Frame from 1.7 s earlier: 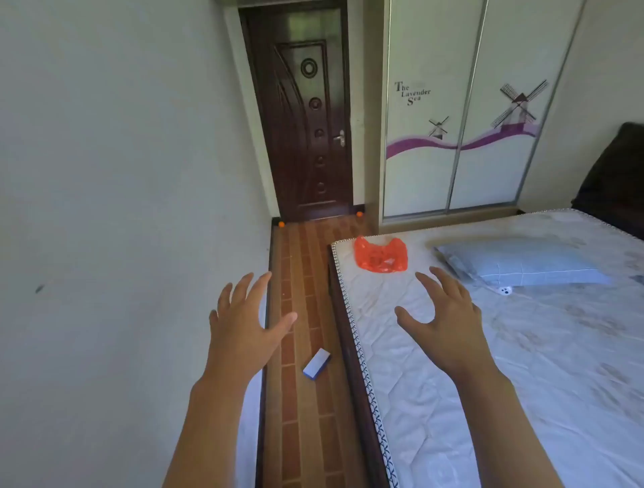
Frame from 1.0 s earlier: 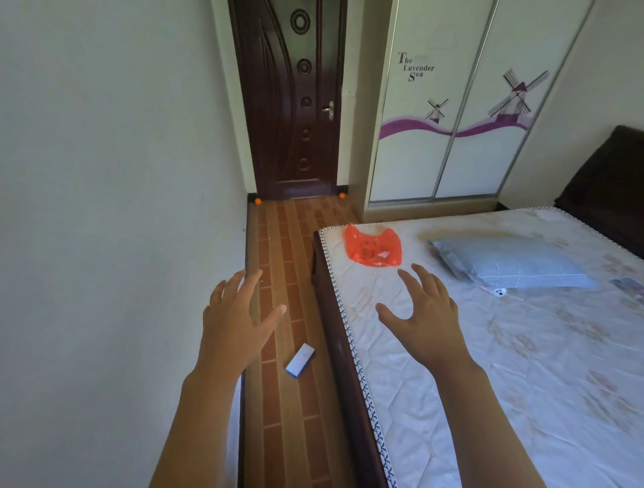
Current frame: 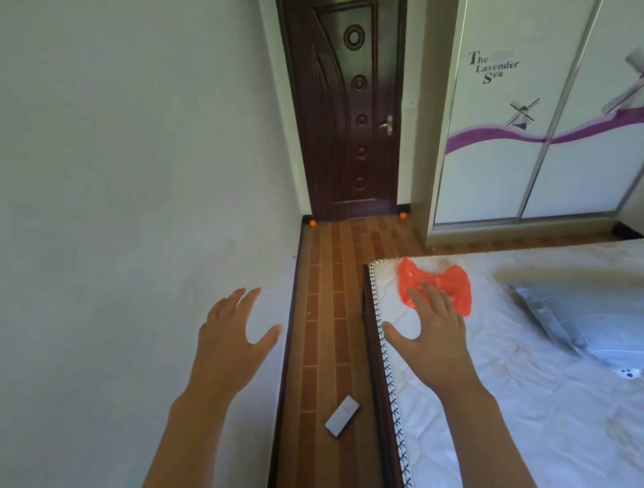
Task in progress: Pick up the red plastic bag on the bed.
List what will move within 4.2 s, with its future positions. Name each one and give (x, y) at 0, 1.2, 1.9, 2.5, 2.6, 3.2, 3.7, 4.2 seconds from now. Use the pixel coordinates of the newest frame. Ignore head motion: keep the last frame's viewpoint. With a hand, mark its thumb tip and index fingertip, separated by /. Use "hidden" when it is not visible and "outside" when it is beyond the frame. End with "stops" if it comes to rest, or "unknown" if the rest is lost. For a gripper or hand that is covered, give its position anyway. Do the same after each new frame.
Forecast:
left hand: (278, 323)/(257, 287) (277, 216)/(265, 207) (309, 175)/(297, 165) (323, 151)/(318, 147) (321, 148)/(316, 145) (311, 140)/(307, 139) (320, 129)/(317, 126) (342, 114)/(339, 109)
right hand: (386, 320)/(406, 286) (332, 217)/(347, 201) (353, 176)/(363, 166) (356, 160)/(366, 154) (352, 156)/(363, 151) (339, 146)/(349, 141) (348, 135)/(356, 130) (367, 116)/(378, 113)

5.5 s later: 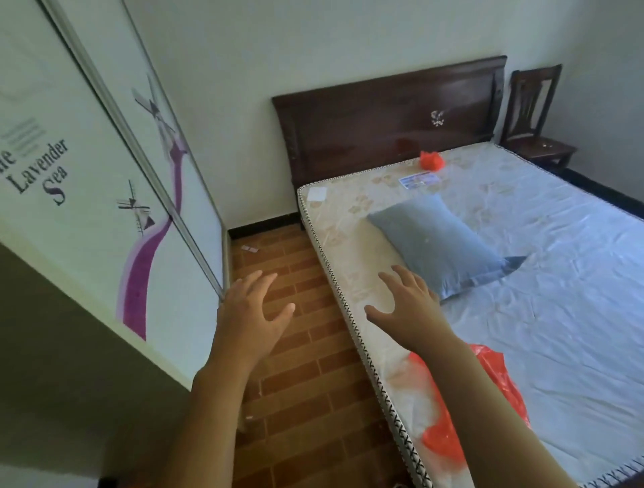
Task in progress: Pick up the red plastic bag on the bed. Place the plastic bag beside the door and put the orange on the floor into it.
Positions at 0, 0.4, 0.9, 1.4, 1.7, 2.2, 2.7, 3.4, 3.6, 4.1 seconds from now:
red plastic bag: (493, 382) (493, 382) (493, 382) (493, 382) (493, 382) (493, 382) (493, 382) (478, 366) (478, 351) (474, 266)
left hand: (295, 302)/(276, 273) (353, 253)/(337, 228) (437, 241)/(430, 221) (485, 247)/(485, 234) (482, 276)/(487, 265) (456, 340)/(461, 327) (422, 364)/(424, 341) (418, 356)/(419, 356) (432, 340)/(434, 340) (475, 216)/(473, 219)
right hand: (366, 305)/(379, 272) (410, 260)/(421, 235) (496, 276)/(518, 261) (541, 294)/(577, 293) (535, 323)/(568, 332) (497, 395)/(522, 408) (436, 425)/(459, 432) (454, 431)/(455, 431) (480, 408)/(481, 408) (533, 246)/(532, 249)

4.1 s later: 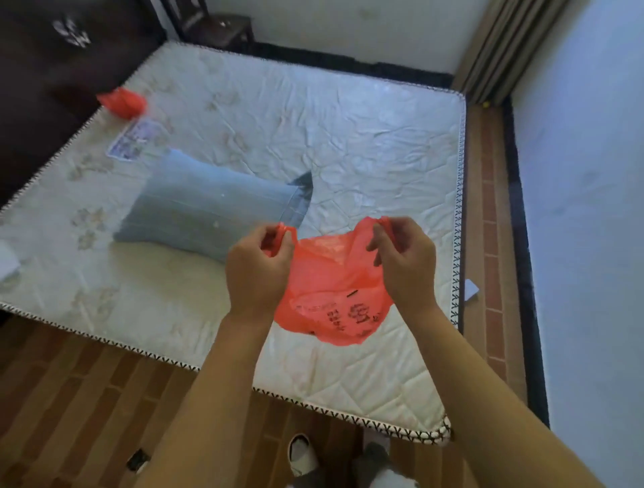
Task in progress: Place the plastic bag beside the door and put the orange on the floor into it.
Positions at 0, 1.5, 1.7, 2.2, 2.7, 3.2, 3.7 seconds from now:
red plastic bag: (332, 287) outside outside outside hidden hidden outside
left hand: (288, 229)/(286, 233) outside outside unknown
right hand: (379, 226)/(379, 231) outside outside unknown

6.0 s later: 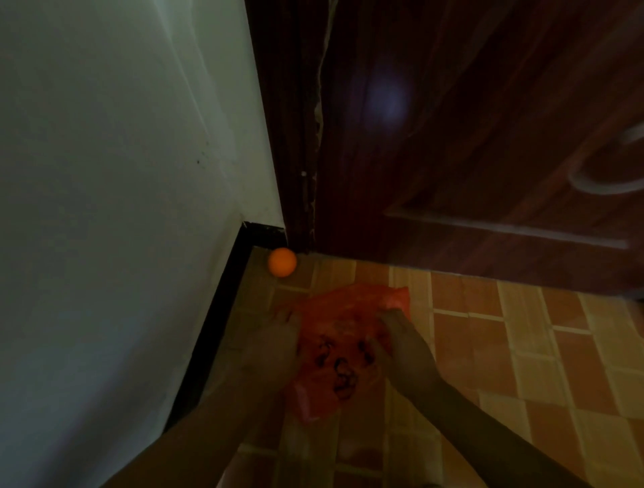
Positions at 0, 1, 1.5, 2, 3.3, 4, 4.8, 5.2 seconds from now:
red plastic bag: (339, 347) (336, 372) (335, 368) (335, 353) (317, 366) (298, 357) (295, 361) (313, 353)
orange: (282, 263) (282, 263) (282, 263) (282, 263) (282, 263) (278, 264) (303, 298) hidden
left hand: (310, 340)/(304, 309) (326, 377)/(334, 347) (308, 416)/(317, 370) (278, 386)/(276, 362) (278, 375)/(279, 346) (249, 375)/(249, 371) (260, 368)/(259, 365) (296, 372)/(291, 357)
right hand: (368, 337)/(370, 315) (350, 370)/(341, 348) (359, 362)/(349, 325) (384, 331)/(379, 308) (356, 433)/(339, 399) (279, 281)/(272, 252) (298, 313)/(300, 275) (329, 348)/(326, 322)

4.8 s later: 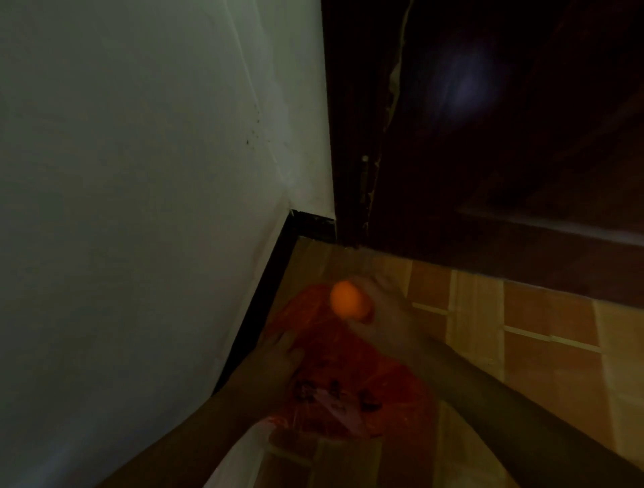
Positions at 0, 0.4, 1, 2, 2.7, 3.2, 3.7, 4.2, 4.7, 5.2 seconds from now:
red plastic bag: (337, 370) (358, 364) (413, 412) hidden hidden hidden hidden outside outside outside
orange: (349, 300) hidden hidden hidden hidden hidden hidden outside hidden hidden
left hand: (298, 374)/(297, 369) (338, 384)/(333, 365) (385, 343)/(412, 334) unknown
right hand: (344, 318)/(349, 274) (377, 361)/(374, 329) (494, 383)/(467, 353) unknown

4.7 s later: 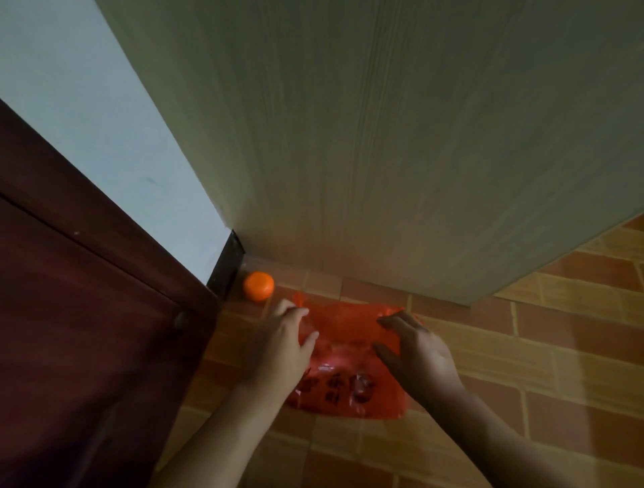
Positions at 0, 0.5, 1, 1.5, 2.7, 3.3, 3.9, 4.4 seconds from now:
red plastic bag: (345, 357) (345, 364) (350, 344) (367, 366) (349, 384) (319, 368) (300, 369) (301, 368)
left hand: (316, 332)/(307, 310) (314, 354)/(305, 333) (326, 335)/(328, 308) (337, 373)/(346, 355) (333, 383)/(331, 332) (299, 373)/(290, 322) (258, 374)/(260, 345) (251, 365)/(258, 337)
right hand: (374, 346)/(379, 320) (365, 363)/(371, 335) (344, 392)/(339, 345) (365, 441)/(344, 394) (365, 379)/(363, 334) (335, 360)/(325, 324) (257, 306)/(250, 272) (272, 304)/(261, 272)

